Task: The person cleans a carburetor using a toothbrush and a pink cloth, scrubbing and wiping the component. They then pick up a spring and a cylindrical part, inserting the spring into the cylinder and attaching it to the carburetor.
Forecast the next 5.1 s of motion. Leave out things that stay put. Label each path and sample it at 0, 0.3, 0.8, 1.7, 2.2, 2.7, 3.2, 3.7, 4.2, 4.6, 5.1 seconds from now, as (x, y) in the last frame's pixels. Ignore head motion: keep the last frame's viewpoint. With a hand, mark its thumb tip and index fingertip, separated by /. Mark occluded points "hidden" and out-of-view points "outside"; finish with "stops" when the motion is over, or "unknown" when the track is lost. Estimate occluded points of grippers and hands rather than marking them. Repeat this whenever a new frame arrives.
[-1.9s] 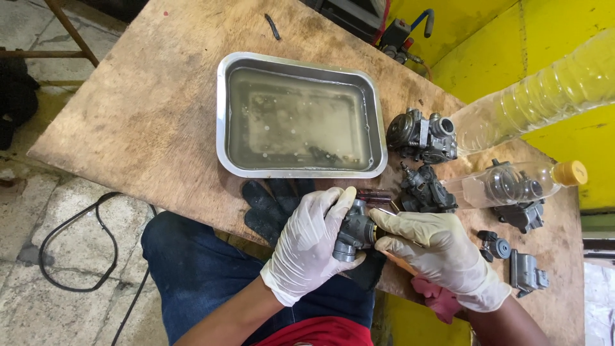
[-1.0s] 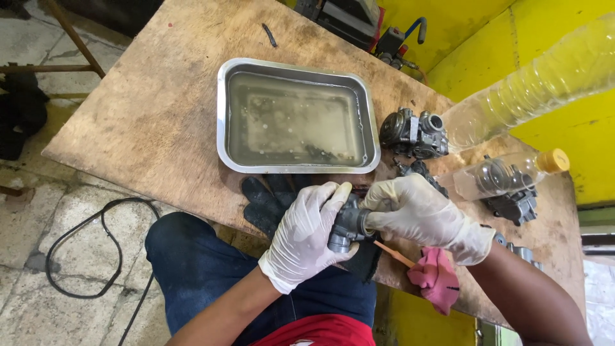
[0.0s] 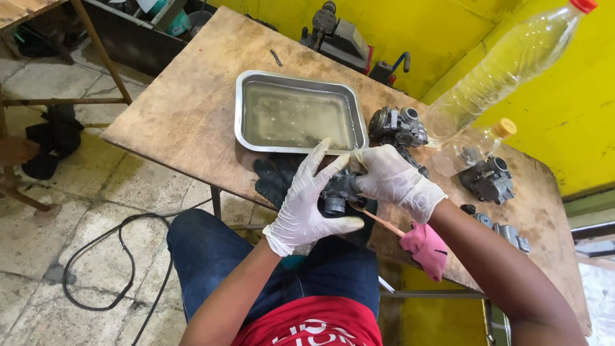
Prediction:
grey metal carburetor body: (338, 189) (341, 187) (343, 186) (352, 184) stops
round grey carburetor cap: (482, 220) (482, 220) (482, 220) (482, 220) (482, 220) (482, 220) (495, 225) (379, 184) (368, 177) (360, 177) (361, 174)
left hand: (363, 229)/(347, 156) (368, 203)/(363, 171) (366, 198)/(366, 177) (371, 190)/(368, 174) (368, 188)/(370, 176) (369, 185)/(372, 173) (372, 190)/(371, 174) (370, 190)/(368, 171) (369, 193)/(363, 170) (368, 194)/(360, 168) (366, 195)/(361, 163)
right hand: (354, 181)/(357, 177) (345, 183)/(340, 172) (354, 182)/(355, 178) (405, 167)/(402, 160) (474, 173)/(467, 163) (508, 230)/(495, 212) (484, 234)/(494, 219) (377, 198)/(381, 171) (362, 188)/(365, 166) (358, 186)/(359, 165) (358, 182)/(358, 165)

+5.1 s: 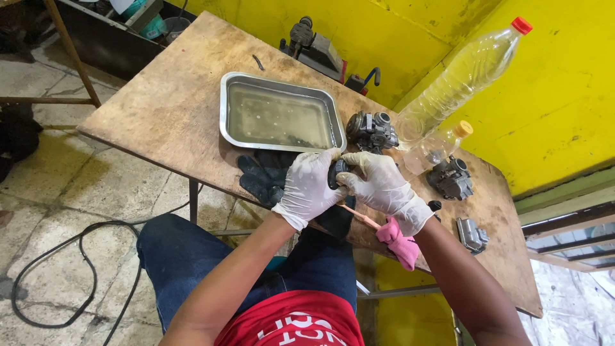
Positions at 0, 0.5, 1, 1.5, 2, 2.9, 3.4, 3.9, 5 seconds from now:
left hand: (346, 187)/(341, 156) (350, 183)/(344, 157) (345, 190)/(323, 120) (344, 186)/(315, 115) (338, 189)/(310, 120) (338, 195)/(317, 127) (342, 197)/(327, 131) (336, 195)/(345, 161) (339, 193)/(319, 126)
right hand: (339, 175)/(338, 160) (340, 176)/(337, 157) (339, 179)/(335, 152) (334, 173)/(331, 156) (331, 177)/(331, 166) (335, 185)/(334, 163) (332, 177)/(357, 183) (339, 178)/(356, 185) (332, 181)/(334, 160)

